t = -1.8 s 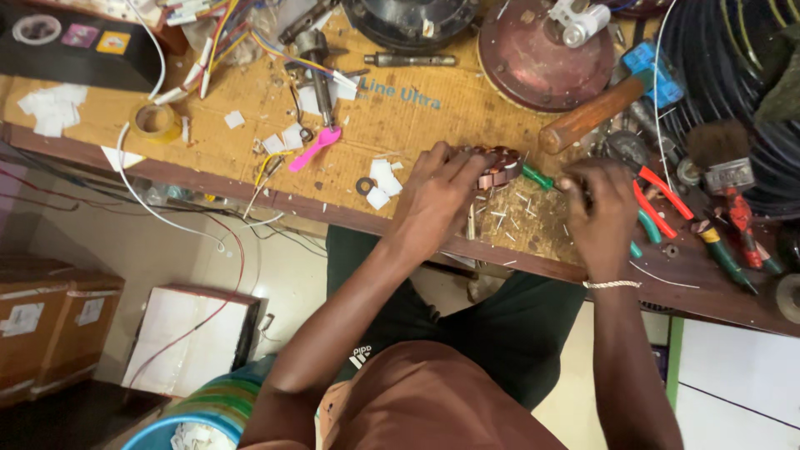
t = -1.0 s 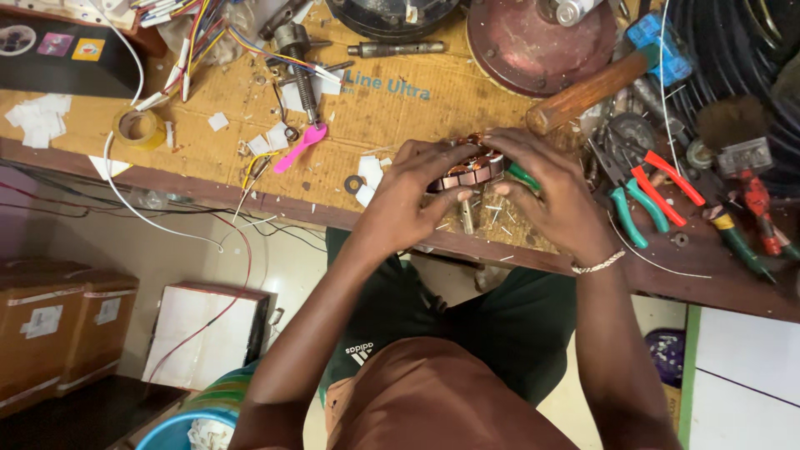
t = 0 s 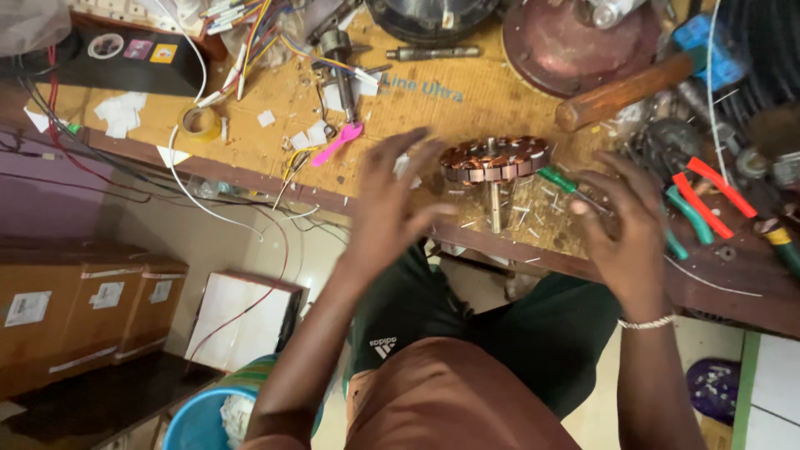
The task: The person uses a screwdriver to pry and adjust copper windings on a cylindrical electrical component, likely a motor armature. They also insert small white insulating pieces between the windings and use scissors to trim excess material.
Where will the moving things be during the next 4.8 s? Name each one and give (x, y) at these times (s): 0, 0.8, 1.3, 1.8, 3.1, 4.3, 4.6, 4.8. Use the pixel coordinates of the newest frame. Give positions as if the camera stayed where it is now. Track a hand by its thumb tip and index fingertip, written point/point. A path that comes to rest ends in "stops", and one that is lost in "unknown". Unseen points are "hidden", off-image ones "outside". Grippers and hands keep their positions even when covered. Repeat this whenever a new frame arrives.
small white insulating paper piece: (401, 164) (350, 250) (376, 231) (365, 210) (402, 273) (495, 246) (496, 255) (492, 258)
steel scissors: hidden hidden hidden hidden hidden (486, 286) (530, 306) (502, 302)
left hand: (457, 213)/(439, 145) (363, 234)/(367, 228) (374, 229)/(373, 219) (366, 221)/(358, 209) (401, 273)/(402, 271) (490, 249)/(492, 245) (488, 255)/(491, 244) (487, 256)/(489, 250)
right hand: (572, 204)/(580, 173) (623, 232)/(629, 222) (788, 313)/(780, 308) (718, 288)/(716, 284) (519, 239)/(522, 235) (465, 331)/(465, 296) (490, 351)/(480, 325) (484, 366)/(476, 323)

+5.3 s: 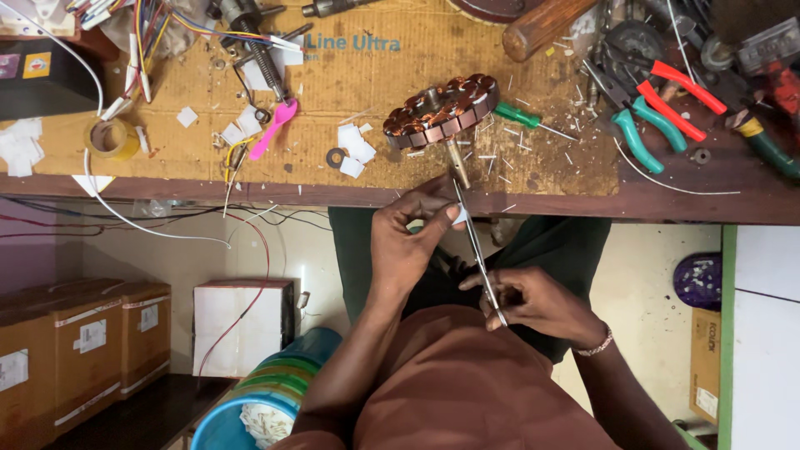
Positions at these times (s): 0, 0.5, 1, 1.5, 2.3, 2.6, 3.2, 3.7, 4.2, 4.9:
small white insulating paper piece: (459, 215) (460, 216) (451, 207) (464, 236) (470, 233) (456, 240) (466, 216) (476, 218) (450, 231) (450, 229)
steel scissors: (480, 260) (481, 262) (538, 249) (617, 124) (565, 105) stops
left hand: (454, 210)/(455, 211) (455, 211)/(456, 219) (445, 212)/(448, 202) (454, 233)/(457, 227) (461, 235)/(463, 235) (448, 238)/(450, 240) (461, 227)/(455, 215) (470, 224)/(470, 214) (445, 232)/(449, 227) (439, 231)/(439, 225)
right hand: (483, 326)/(463, 287) (487, 333)/(468, 294) (543, 293)/(531, 275) (644, 151)/(639, 118) (478, 250)/(483, 236) (469, 247)/(471, 236) (475, 216)/(474, 213) (482, 215)/(481, 199) (464, 237)/(465, 227) (455, 227)/(459, 220)

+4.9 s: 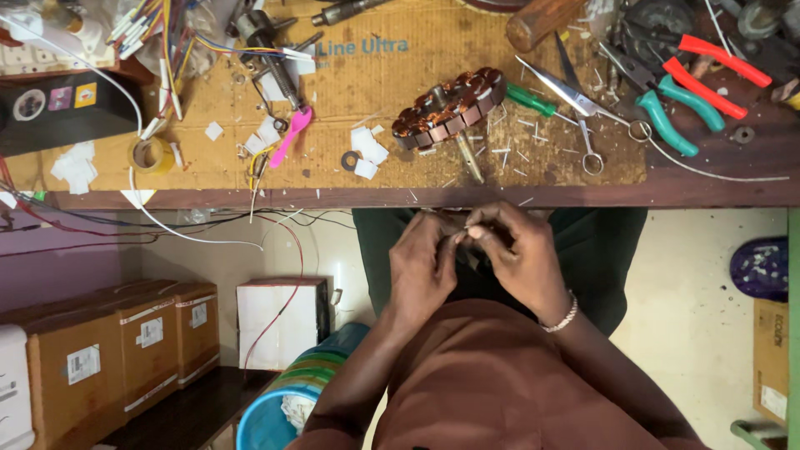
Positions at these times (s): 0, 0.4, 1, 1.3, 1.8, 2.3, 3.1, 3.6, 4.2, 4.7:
copper-wound motor stator with shaft: (449, 108) (449, 108) (449, 108) (449, 108) (463, 132) stops
small white insulating paper piece: (465, 231) (461, 237) (494, 247) (558, 194) (498, 103) (488, 124) (488, 138) (487, 129) (488, 131) (470, 144)
left hand: (453, 233)/(453, 228) (459, 251)/(458, 229) (489, 254)/(482, 234) (468, 151)/(462, 89) (470, 149)/(470, 82) (465, 149)/(466, 90) (471, 153)/(477, 101) (472, 147)/(478, 100) (471, 149)/(479, 98) (466, 154)/(477, 110)
right hand: (471, 229)/(474, 221) (472, 237)/(476, 229) (500, 239)/(495, 236) (567, 192)/(573, 183) (511, 109)/(520, 94) (504, 119)/(502, 113) (504, 138)/(503, 129) (502, 129)/(503, 118) (506, 129)/(504, 120) (500, 148)/(485, 141)

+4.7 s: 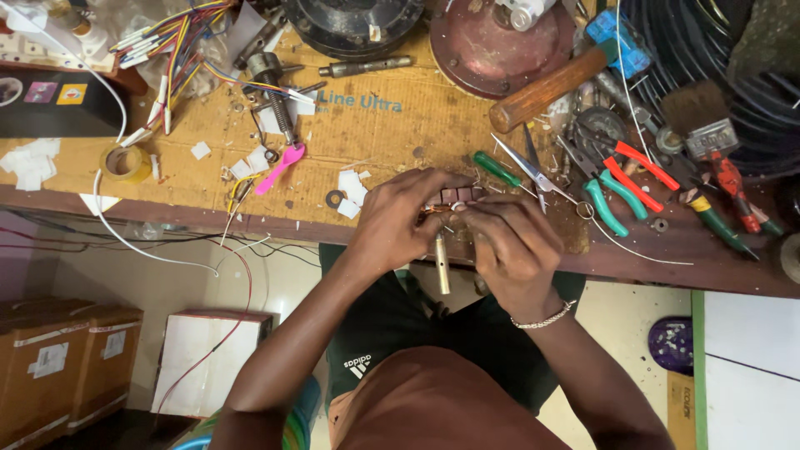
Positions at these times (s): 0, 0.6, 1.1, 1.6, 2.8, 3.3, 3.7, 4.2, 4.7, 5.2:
copper-wound motor stator with shaft: (444, 199) (437, 206) (441, 207) (440, 206) (440, 206) (433, 206) (424, 209) (422, 208) (411, 211) (430, 216)
small white insulating paper piece: (455, 207) (457, 212) (455, 216) (454, 211) (453, 212) (449, 210) (437, 210) (433, 214) (423, 216) (442, 226)
left hand: (447, 215)/(461, 181) (447, 216)/(464, 179) (443, 223)/(455, 184) (442, 221)/(451, 189) (444, 223)/(453, 190) (441, 221)/(444, 188) (433, 232)/(436, 190) (431, 225)/(433, 188) (420, 228)/(431, 195) (434, 234)/(435, 197)
right hand: (479, 215)/(469, 207) (473, 217)/(476, 206) (479, 224)/(472, 212) (476, 226)/(463, 214) (471, 222)/(463, 212) (467, 217)/(457, 212) (455, 216)/(442, 211) (452, 219)/(435, 212) (442, 221)/(432, 212) (455, 236)/(447, 191)

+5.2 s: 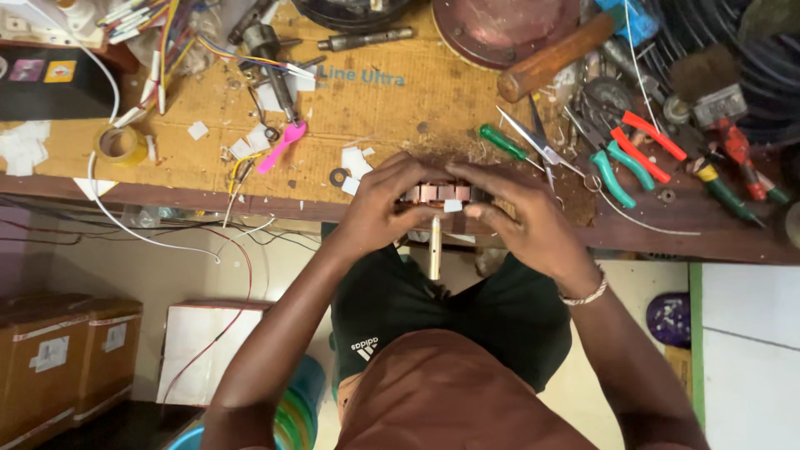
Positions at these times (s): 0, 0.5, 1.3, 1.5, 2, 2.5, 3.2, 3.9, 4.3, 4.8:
small white insulating paper piece: (452, 205) (458, 225) (463, 195) (464, 198) (464, 214) (462, 218) (456, 216) (453, 217) (457, 216) (451, 213)
left hand: (444, 214)/(445, 176) (446, 226)/(448, 195) (449, 200)/(447, 170) (447, 204)/(450, 169) (462, 224)/(449, 186) (463, 216)/(444, 188) (458, 219)/(440, 190) (457, 215)/(450, 199) (458, 230)/(443, 186) (450, 216)/(442, 192)
right hand: (467, 215)/(458, 168) (470, 227)/(458, 182) (470, 206)/(461, 159) (472, 214)/(464, 164) (473, 221)/(467, 175) (471, 219)/(464, 179) (470, 219)/(457, 180) (472, 218)/(468, 179) (467, 220)/(466, 186) (460, 214)/(458, 184)

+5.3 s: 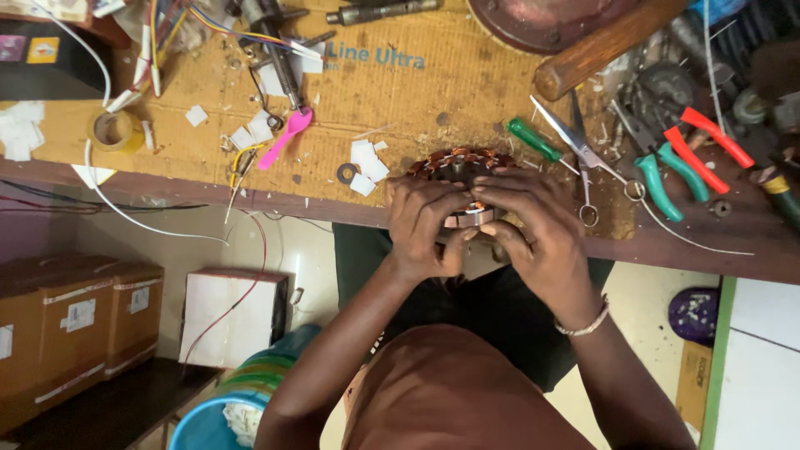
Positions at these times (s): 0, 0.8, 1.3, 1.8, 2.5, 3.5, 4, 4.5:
copper-wound motor stator with shaft: (462, 188) (474, 193) (481, 203) (478, 200) (486, 168) (484, 171) (483, 181) (485, 181)
small white insulating paper piece: (474, 219) (483, 223) (481, 226) (479, 213) (481, 169) (481, 170) (482, 181) (483, 182)
green-handled screwdriver: (555, 155) (555, 155) (557, 154) (602, 141) (566, 166) (539, 193) (546, 194) (548, 201)
left hand: (475, 223)/(464, 194) (475, 228)/(489, 200) (476, 237)/(484, 192) (476, 220)/(480, 177) (481, 184)/(474, 149) (489, 187)/(491, 147) (487, 198)/(497, 157) (491, 198)/(497, 157)
right hand: (482, 224)/(485, 192) (496, 218)/(506, 182) (558, 178)/(558, 141) (604, 156)/(615, 127) (597, 187)/(617, 146) (537, 205)/(542, 180) (549, 203)/(556, 182) (549, 208)/(560, 189)

